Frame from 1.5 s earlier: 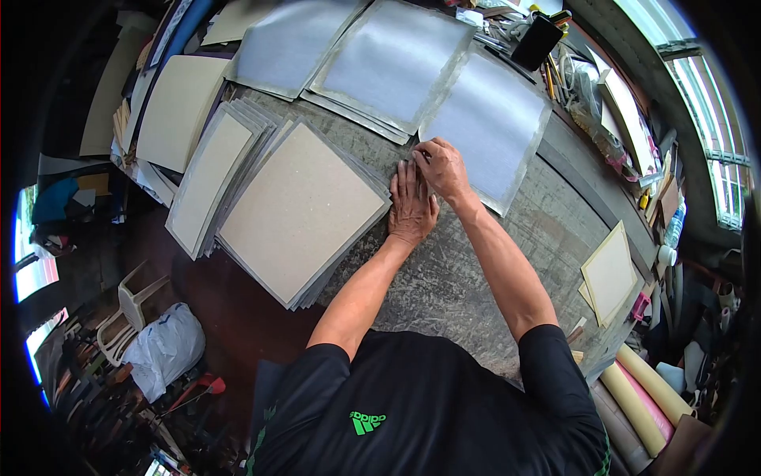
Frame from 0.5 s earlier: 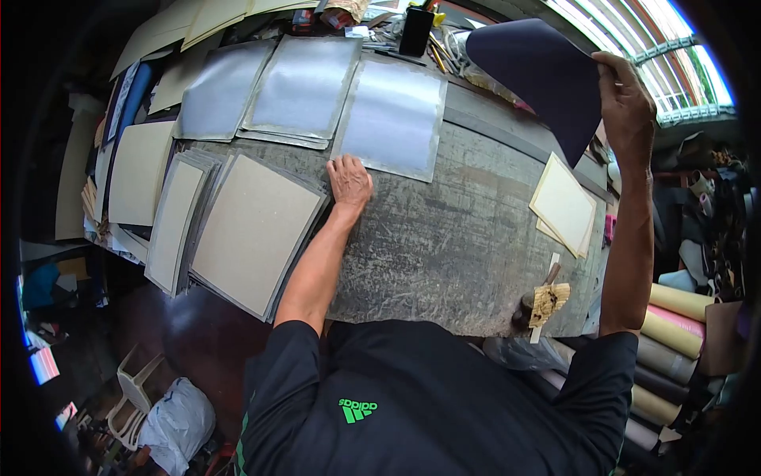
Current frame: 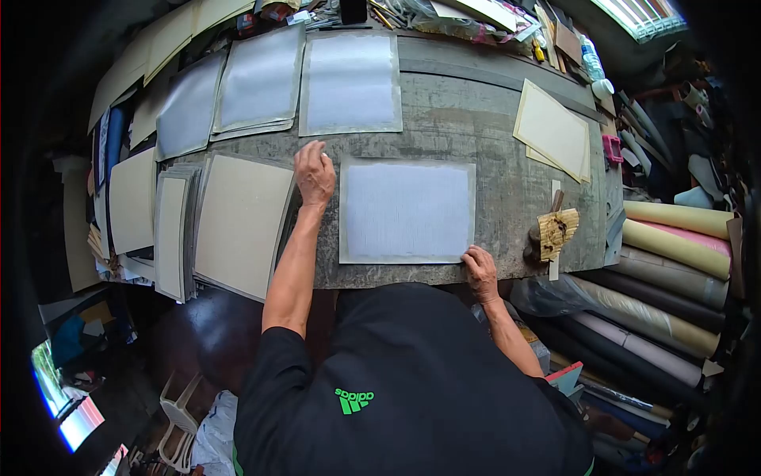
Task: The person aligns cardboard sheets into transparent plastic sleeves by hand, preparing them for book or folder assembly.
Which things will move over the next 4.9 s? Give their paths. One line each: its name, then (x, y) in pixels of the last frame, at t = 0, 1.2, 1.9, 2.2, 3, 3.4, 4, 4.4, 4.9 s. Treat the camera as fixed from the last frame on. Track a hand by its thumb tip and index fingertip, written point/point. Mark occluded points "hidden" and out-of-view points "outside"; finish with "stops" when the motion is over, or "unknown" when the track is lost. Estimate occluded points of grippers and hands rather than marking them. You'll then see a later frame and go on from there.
beige cardboard sheet: (551, 129) (556, 128) (582, 135) (432, 219) (397, 210) stops
left hand: (323, 154)/(322, 143) (381, 227)/(370, 201) (416, 202)/(407, 187) (341, 225)/(343, 214) (329, 217)/(327, 214) stops
right hand: (467, 263)/(464, 257) (515, 119)/(535, 113) (647, 186)/(655, 145) (508, 230)/(513, 202) (463, 200)/(463, 194) stops

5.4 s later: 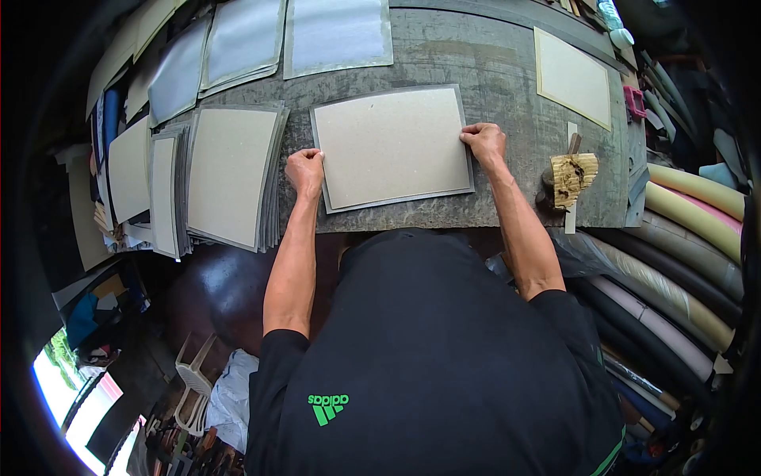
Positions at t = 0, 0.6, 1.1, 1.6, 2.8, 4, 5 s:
left hand: (321, 154)/(318, 153) (324, 155)/(319, 154) (322, 156)/(318, 154) (323, 157)/(319, 155) (431, 130)/(430, 104) (348, 125)/(338, 97) (356, 131)/(333, 101)
right hand: (463, 135)/(465, 130) (463, 134)/(464, 131) (437, 124)/(442, 104) (424, 118)/(438, 90) (437, 141)/(445, 114) (358, 207)/(374, 169) (430, 115)/(442, 87)

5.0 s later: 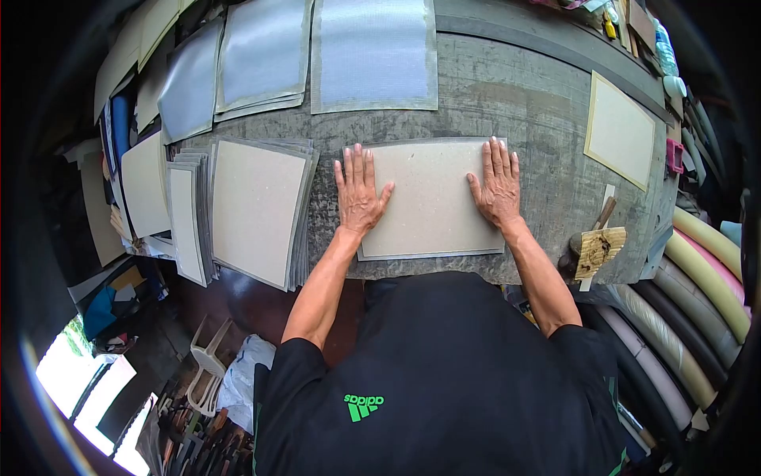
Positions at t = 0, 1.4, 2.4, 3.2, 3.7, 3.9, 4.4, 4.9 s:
left hand: (392, 183)/(368, 149) (395, 265)/(382, 237) (431, 182)/(421, 150) (369, 172)/(357, 143) (375, 171)/(360, 144) (374, 170)/(360, 142) (418, 187)/(412, 152) (440, 195)/(439, 161)
right hand: (471, 173)/(488, 143) (393, 280)/(390, 248) (462, 161)/(470, 133) (364, 237)/(366, 203) (501, 303)/(524, 295) (489, 303)/(499, 296) (460, 283)/(456, 283) (459, 297)/(459, 297)

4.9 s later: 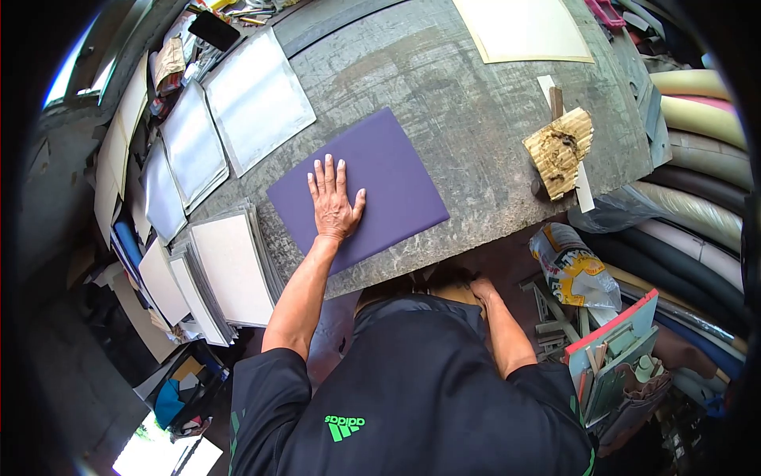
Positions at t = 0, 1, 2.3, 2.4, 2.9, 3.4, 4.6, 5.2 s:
purple cover sheet with pale backing: (358, 188) (351, 197) (215, 288) (236, 276) (240, 271) (240, 271) hidden hidden
beige cardboard sheet: hidden hidden (210, 292) (233, 279) (236, 273) stops
purple cover sheet with pale backing: (258, 101) (258, 101) (258, 101) (258, 101) (258, 101) (254, 98) (368, 183) (355, 172)
beige cardboard sheet: (521, 27) (521, 27) (521, 27) (521, 27) (521, 27) (521, 27) (521, 27) (531, 14)
left hand: (361, 189)/(340, 160) (300, 212)/(277, 198) (240, 309)/(239, 310) (266, 292)/(264, 292) (268, 273)/(258, 270) (319, 116)/(304, 109) (357, 216)/(327, 197) (356, 203)/(311, 175)
right hand: (465, 280)/(469, 281) (413, 197)/(408, 168) (421, 185)/(431, 152) (421, 184)/(431, 152) (423, 189)/(427, 158) (423, 195)/(427, 160) (463, 93)/(474, 73) (491, 28)/(486, 8)

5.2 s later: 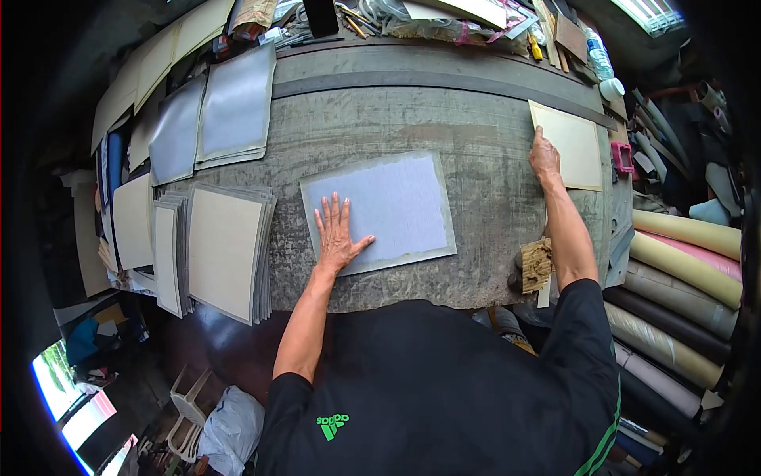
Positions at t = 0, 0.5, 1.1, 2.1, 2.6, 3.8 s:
beige cardboard sheet: (567, 146) (542, 148) (374, 227) (376, 214) stops
left hand: (371, 239)/(345, 200) (378, 240)/(352, 205) (308, 234)/(303, 226) (311, 221)/(310, 216) stops
right hand: (534, 148)/(540, 130) (633, 201)/(644, 167) (445, 211)/(445, 200) (445, 199)/(446, 195) (444, 199)/(446, 195) (410, 197)/(417, 171)

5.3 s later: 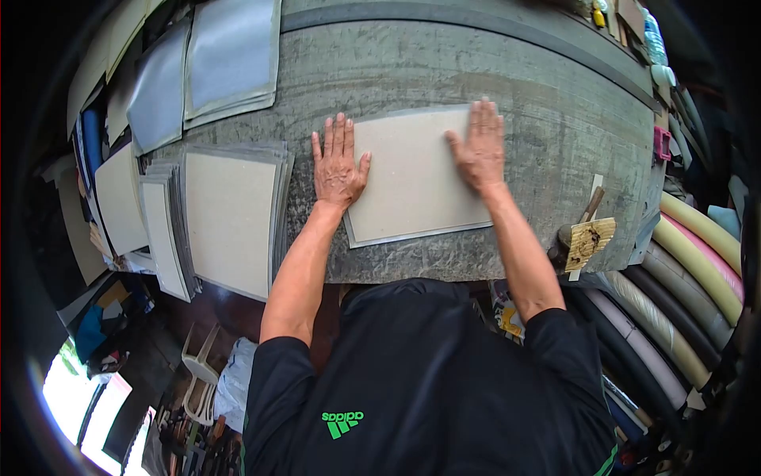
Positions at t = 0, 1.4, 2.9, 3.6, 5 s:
purple cover sheet with pale backing: (411, 174) (411, 174) (422, 192) (258, 240) (227, 223)
beige cardboard sheet: (411, 174) (411, 174) (422, 197) (254, 248) (225, 222)
left hand: (367, 153)/(348, 120) (422, 210)/(413, 179) (344, 172)/(344, 164) (236, 297)/(233, 294) (256, 263)/(234, 262)
right hand: (446, 132)/(472, 101) (443, 186)/(456, 155) (496, 166)/(519, 132) (265, 193)/(261, 173) unknown

